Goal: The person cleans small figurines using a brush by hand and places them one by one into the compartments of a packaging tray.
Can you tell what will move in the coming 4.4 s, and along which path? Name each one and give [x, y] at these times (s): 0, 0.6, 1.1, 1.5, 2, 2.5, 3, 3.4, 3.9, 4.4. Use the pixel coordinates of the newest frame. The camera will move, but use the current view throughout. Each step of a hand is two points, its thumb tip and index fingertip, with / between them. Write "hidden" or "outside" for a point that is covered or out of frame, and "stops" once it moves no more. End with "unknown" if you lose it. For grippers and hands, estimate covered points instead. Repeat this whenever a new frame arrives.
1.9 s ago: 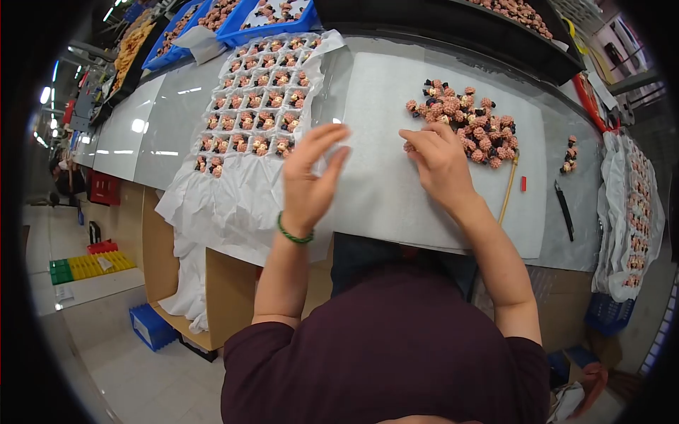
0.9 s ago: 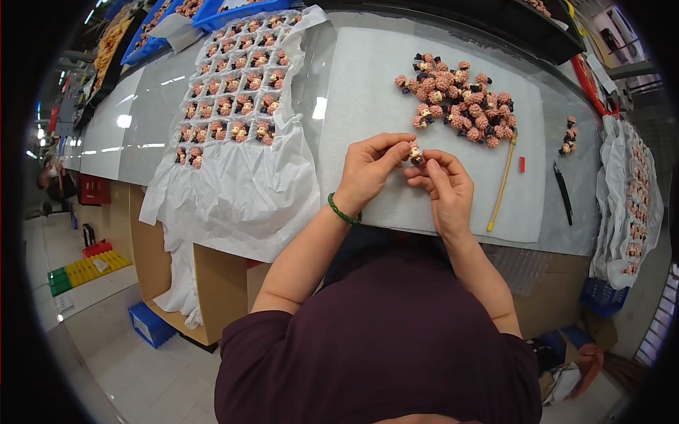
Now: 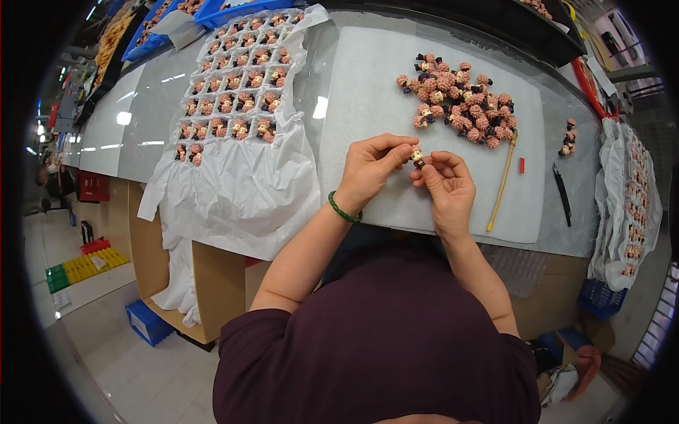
small pink-haired figurine: [417, 157] [418, 156] [419, 157] [392, 142] hidden hidden hidden hidden [393, 150] [405, 156]
small pink-haired figurine: [422, 119] [422, 119] [422, 119] [420, 122] [414, 146] [413, 151] [412, 151] [416, 153] [415, 151] [425, 157]
left hand: [408, 148]/[417, 142] [411, 156]/[416, 137] [411, 155]/[420, 139] [390, 131]/[401, 118] [404, 141]/[415, 130] [403, 141]/[414, 135] [403, 140]/[416, 137] [405, 144]/[416, 136] [408, 151]/[415, 133] [408, 148]/[414, 126]
right hand: [427, 168]/[431, 154] [426, 173]/[439, 153] [427, 172]/[442, 153] [431, 122]/[426, 106] [424, 148]/[422, 132] [425, 161]/[421, 145] [422, 164]/[424, 146] [420, 168]/[431, 147] [426, 167]/[440, 142] [434, 162]/[443, 140]

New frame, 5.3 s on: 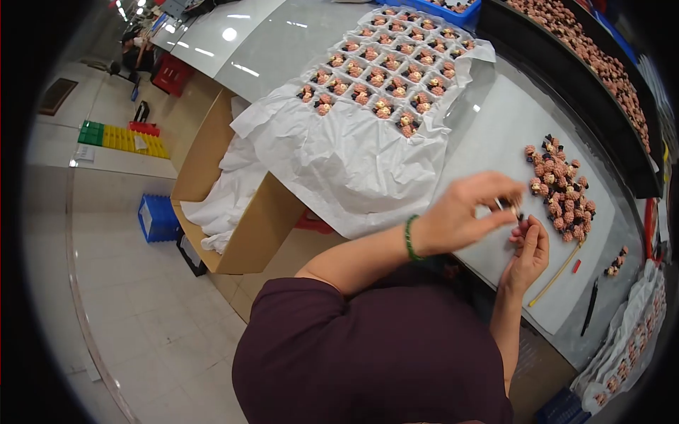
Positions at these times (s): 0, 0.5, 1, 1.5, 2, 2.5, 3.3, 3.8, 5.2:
small pink-haired figurine: [503, 204] [442, 162] [386, 132] [344, 112] stops
small pink-haired figurine: [516, 210] [346, 111] [348, 114] stops
small pink-haired figurine: [536, 185] [536, 185] [536, 185] [536, 186] [524, 188] [518, 210] [518, 212] [516, 213] [503, 198]
small pink-haired figurine: hidden hidden hidden hidden hidden [549, 208] [549, 208] [549, 208] [520, 209]
left hand: [506, 206]/[517, 182] [349, 117]/[340, 99] [374, 125]/[354, 100] [513, 200]/[522, 186] [514, 190]/[520, 178] [517, 200]/[524, 198] [517, 208]/[526, 199] stops
right hand: [536, 227]/[530, 216] [533, 227]/[528, 217] [528, 229]/[528, 219] [536, 199]/[543, 185] [531, 200]/[537, 190] [522, 224]/[524, 213] [516, 229]/[535, 217] [517, 230]/[536, 217] [535, 221]/[529, 211]

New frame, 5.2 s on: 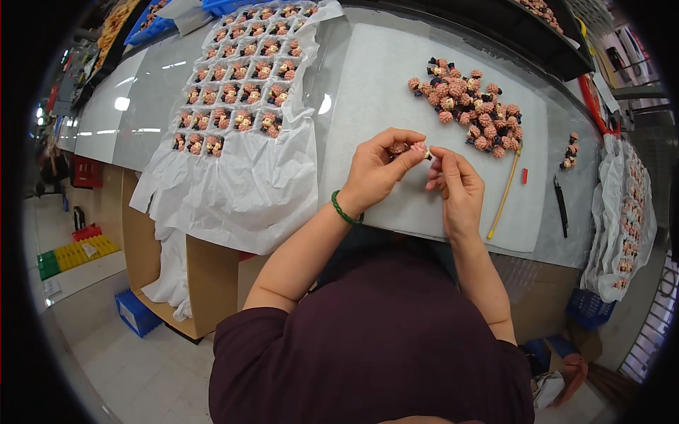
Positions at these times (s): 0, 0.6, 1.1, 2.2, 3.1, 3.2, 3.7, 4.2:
small pink-haired figurine: [398, 149] [403, 152] [406, 154] [415, 169] hidden hidden hidden hidden
small pink-haired figurine: [421, 152] [426, 157] [427, 159] [431, 166] [235, 143] [235, 145] stops
left hand: [420, 153]/[426, 137] [418, 149]/[429, 142] [421, 158]/[430, 141] [431, 174]/[434, 154] [246, 151]/[227, 134] [250, 155]/[227, 137] [260, 150]/[233, 132] [261, 157]/[230, 130]
right hand: [445, 156]/[435, 149] [434, 172]/[437, 156] [434, 176]/[450, 158] [446, 166]/[444, 158] [451, 165]/[440, 159] [449, 165]/[438, 159] [462, 177]/[464, 167] [477, 173]/[481, 158]

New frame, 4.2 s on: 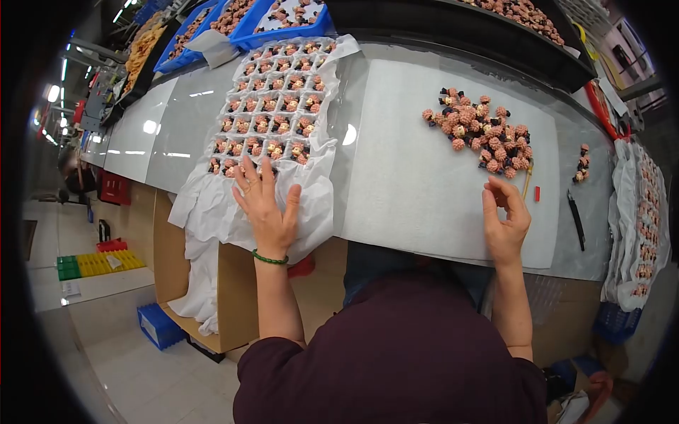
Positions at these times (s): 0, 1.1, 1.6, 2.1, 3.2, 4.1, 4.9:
pile of pink-haired figurines: [481, 131] [498, 131] [480, 154] [469, 160] [477, 154] stops
small pink-haired figurine: hidden hidden hidden hidden [436, 187] [436, 191] [414, 188]
left hand: [293, 184]/[265, 159] [441, 198]/[423, 145] [444, 200]/[423, 145] [438, 193]/[420, 146] [428, 185]/[437, 166] [426, 189]/[432, 173] [415, 166]/[429, 158]
right hand: [487, 193]/[491, 179] [426, 117]/[431, 103] [454, 131]/[454, 113] [457, 127]/[457, 120] [449, 193]/[442, 180] [442, 206]/[457, 185] [450, 211]/[453, 196]

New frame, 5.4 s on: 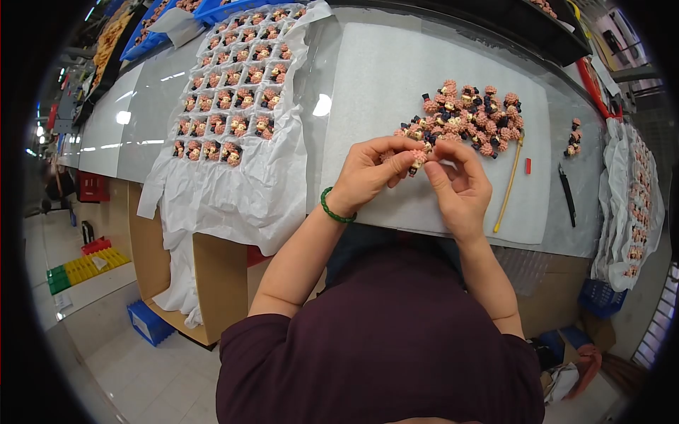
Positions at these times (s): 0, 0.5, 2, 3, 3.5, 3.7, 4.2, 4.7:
small pink-haired figurine: [388, 157] [382, 155] [390, 160] [426, 173] [423, 166] [421, 167] [229, 168] [253, 158]
small pink-haired figurine: [418, 160] [418, 159] [418, 168] [436, 168] [434, 164] [432, 169] [239, 167] [261, 161]
left hand: [412, 155]/[422, 146] [408, 152]/[411, 147] [414, 164]/[417, 154] [412, 161]/[416, 139] [422, 175]/[427, 148] [425, 179]/[427, 148] [246, 166]/[236, 152] [265, 167]/[253, 152]
right hand: [432, 165]/[438, 142] [425, 171]/[429, 154] [423, 181]/[437, 157] [436, 177]/[446, 159] [438, 175]/[444, 161] [452, 174]/[447, 158] [447, 176]/[440, 158] [444, 176]/[436, 163]

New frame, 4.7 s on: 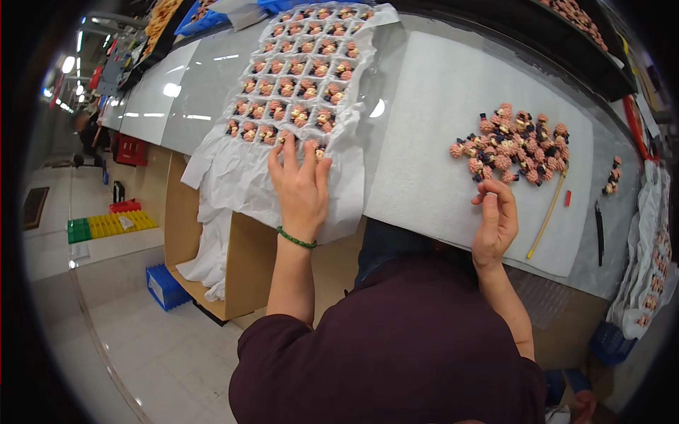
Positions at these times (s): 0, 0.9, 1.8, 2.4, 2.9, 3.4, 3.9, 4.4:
small pink-haired figurine: hidden [474, 172] [469, 180] [471, 179] [471, 178] [473, 180] [467, 177] [444, 174]
left hand: [323, 159]/[312, 143] [462, 169]/[474, 157] [464, 177]/[473, 160] [464, 171]/[475, 160] [465, 173]/[475, 163] [465, 174]/[476, 162] [461, 168]/[469, 154] [449, 154]/[465, 151]
right hand: [492, 196]/[487, 182] [487, 191]/[485, 177] [470, 199]/[493, 183] [485, 191]/[484, 174] [485, 192]/[482, 176] [473, 196]/[490, 178] [478, 197]/[492, 180] [502, 216]/[510, 191]

